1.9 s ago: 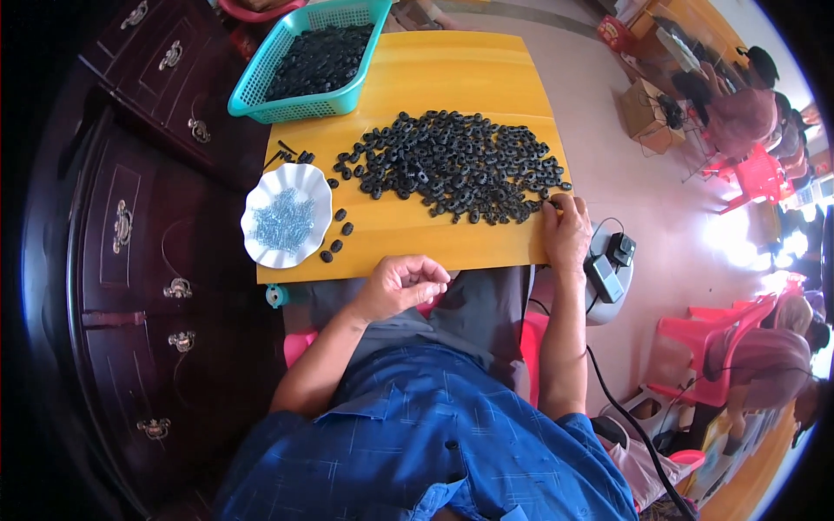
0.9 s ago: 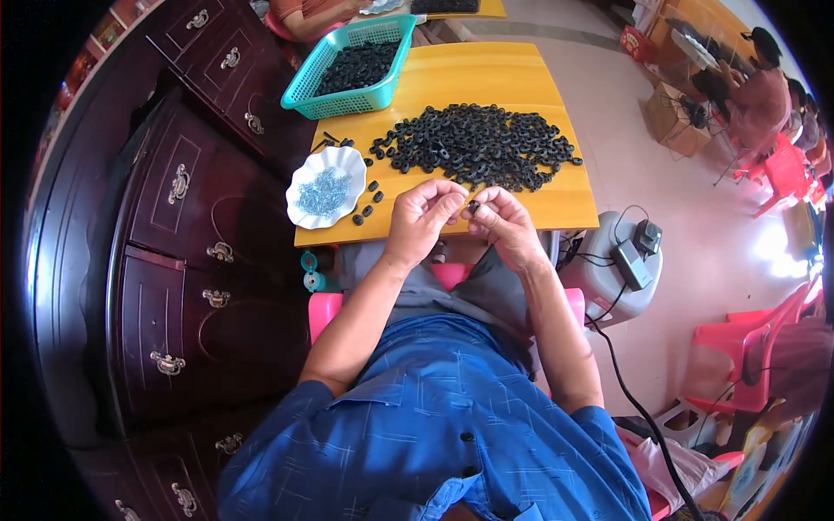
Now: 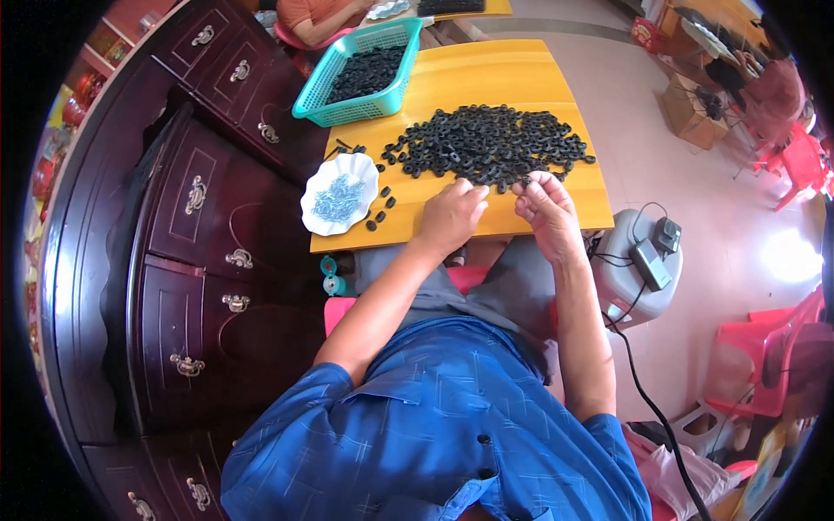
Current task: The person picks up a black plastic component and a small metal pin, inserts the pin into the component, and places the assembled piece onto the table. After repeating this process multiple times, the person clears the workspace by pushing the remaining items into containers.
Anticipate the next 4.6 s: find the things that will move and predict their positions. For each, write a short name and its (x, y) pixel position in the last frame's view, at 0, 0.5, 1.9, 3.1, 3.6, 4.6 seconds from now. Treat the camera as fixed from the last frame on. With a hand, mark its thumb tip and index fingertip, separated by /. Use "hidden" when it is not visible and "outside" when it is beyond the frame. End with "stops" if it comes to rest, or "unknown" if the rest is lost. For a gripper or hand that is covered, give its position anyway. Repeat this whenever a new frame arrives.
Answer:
black oval plastic component: (524, 186) (520, 184) (486, 210) hidden (481, 203) (482, 212)
left hand: (484, 206)/(485, 192) (483, 204)/(479, 197) (479, 207)/(477, 207) (477, 217)/(471, 219) (481, 206)/(486, 183) (480, 221)/(483, 204)
right hand: (533, 184)/(531, 178) (528, 184)/(526, 180) (491, 211)/(491, 207) (478, 220)/(481, 218) (492, 205)/(484, 204) (488, 208)/(484, 214)

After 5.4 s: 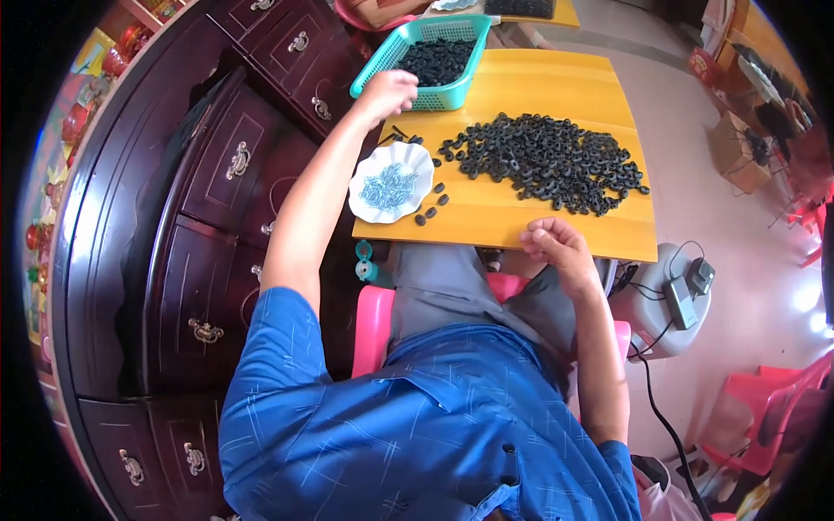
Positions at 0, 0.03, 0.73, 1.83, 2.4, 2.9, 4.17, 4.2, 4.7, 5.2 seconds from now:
white scalloped dish of metal pins: (391, 182) (391, 182) (386, 183) (348, 203) (375, 200) (393, 192) stops
left hand: (406, 93)/(404, 83) (409, 106)/(409, 97) (353, 190)/(355, 193) (317, 220)/(321, 223) (349, 210)/(350, 213) (360, 169)/(359, 166) (377, 144)/(385, 138) (382, 149)/(390, 142) (467, 215)/(470, 205) (425, 182)/(427, 173)
right hand: (532, 231)/(526, 229) (533, 231)/(526, 229) (447, 232)/(455, 192) (418, 165)/(411, 150) (434, 166)/(434, 159) (445, 154)/(442, 146) (504, 218)/(501, 207) (509, 219)/(505, 208) (546, 219)/(544, 209) (539, 223)/(538, 215)

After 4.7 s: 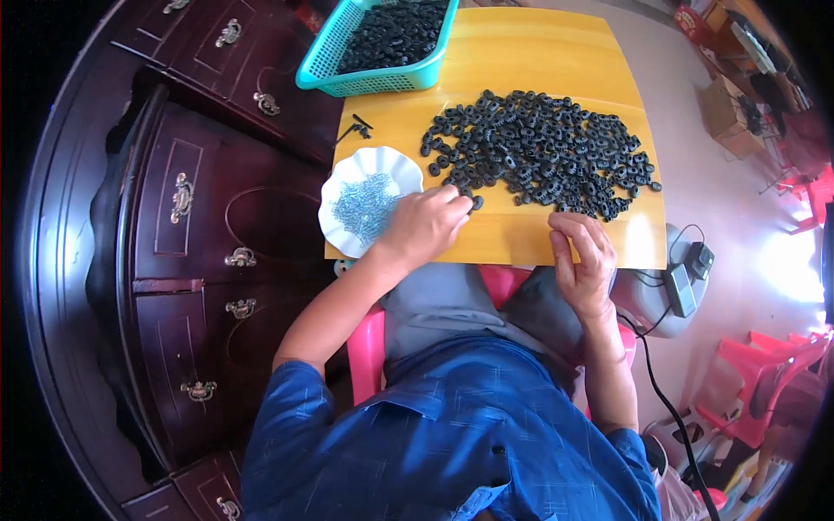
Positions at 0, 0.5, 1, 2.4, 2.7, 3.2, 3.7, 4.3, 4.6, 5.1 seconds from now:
small metal pin: hidden hidden hidden hidden hidden (460, 222) (526, 219) (561, 247) (561, 243) (561, 236)
left hand: (462, 219)/(464, 208) (409, 187)/(411, 176) (384, 224)/(384, 218) (391, 237)/(390, 236) (385, 218)/(383, 215) (449, 223)/(450, 221) (511, 215)/(516, 215) (560, 246)/(557, 240) (555, 251)/(555, 245) (559, 238)/(552, 233)
right hand: (557, 233)/(556, 223) (549, 237)/(549, 229) (557, 231)/(558, 222) (592, 221)/(595, 213) (611, 221)/(613, 213) (605, 217)/(609, 208) (600, 222)/(605, 218) (571, 235)/(563, 251) (567, 235)/(561, 248) (574, 227)/(565, 233)

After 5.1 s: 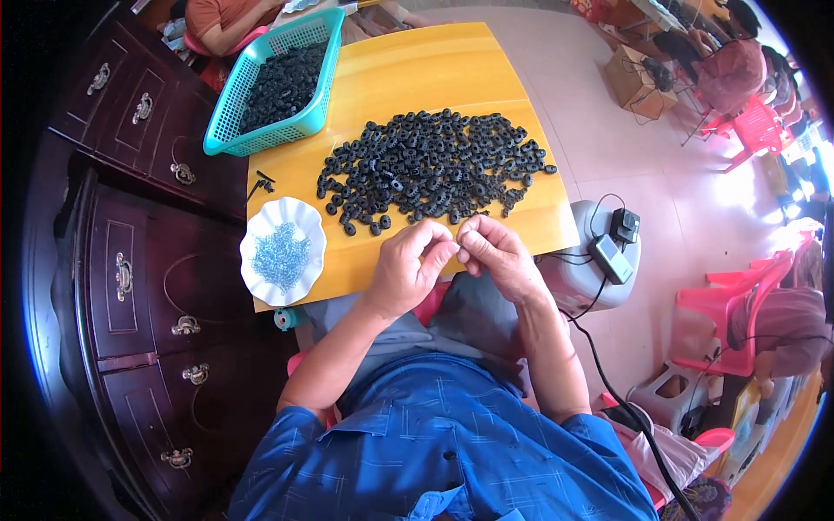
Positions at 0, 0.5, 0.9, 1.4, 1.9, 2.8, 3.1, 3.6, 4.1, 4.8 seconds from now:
small metal pin: (456, 244) hidden hidden hidden hidden hidden hidden hidden (468, 223) (460, 231)
black oval plastic component: hidden (494, 226) (494, 226) (492, 224) (480, 222) (497, 222) (492, 226) (491, 217) (473, 231) (468, 232)
left hand: (454, 246)/(446, 243) (446, 255)/(441, 259) (441, 261)/(438, 262) (440, 262)/(439, 263) (437, 262)/(437, 263) (438, 252)/(437, 251) (439, 250)/(438, 249) (444, 247)/(442, 248) (462, 223)/(461, 220) (468, 238)/(473, 217)
right hand: (467, 232)/(461, 240) (508, 213)/(509, 207) (503, 218)/(504, 209) (488, 227)/(492, 218) (481, 226)/(486, 219) (495, 226)/(500, 221) (489, 232)/(498, 226) (490, 223)/(501, 218) (477, 233)/(475, 223) (476, 232)/(465, 219)

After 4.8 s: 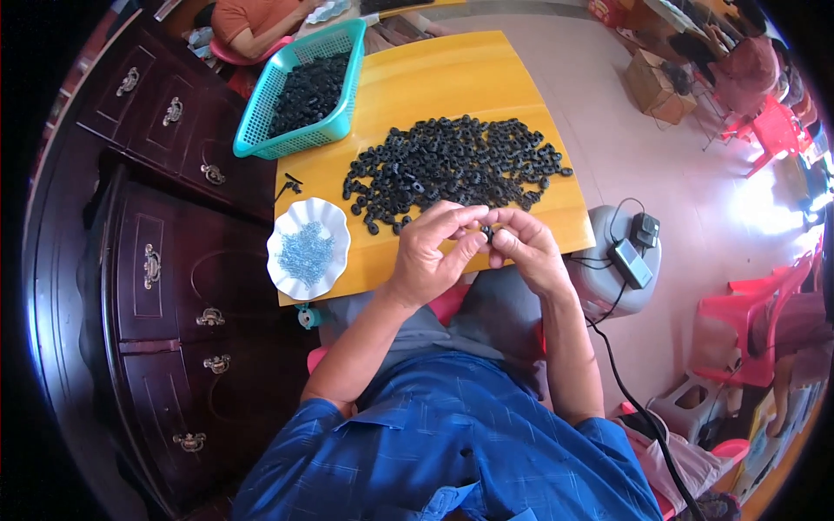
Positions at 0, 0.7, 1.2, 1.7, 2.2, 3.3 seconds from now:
small metal pin: (478, 231) hidden hidden (441, 220) (455, 222) hidden
black oval plastic component: (487, 233) (476, 240) (468, 245) (473, 233) (468, 231) (455, 229)
left hand: (486, 238)/(491, 217) (476, 250)/(471, 244) (448, 211)/(446, 216) (431, 225)/(437, 221) (442, 232)/(448, 225) (444, 227)/(445, 222)
right hand: (495, 233)/(485, 221) (468, 256)/(473, 212) (472, 249)/(473, 222) (478, 234)/(469, 227) (473, 233)/(463, 225) (461, 234)/(461, 227)

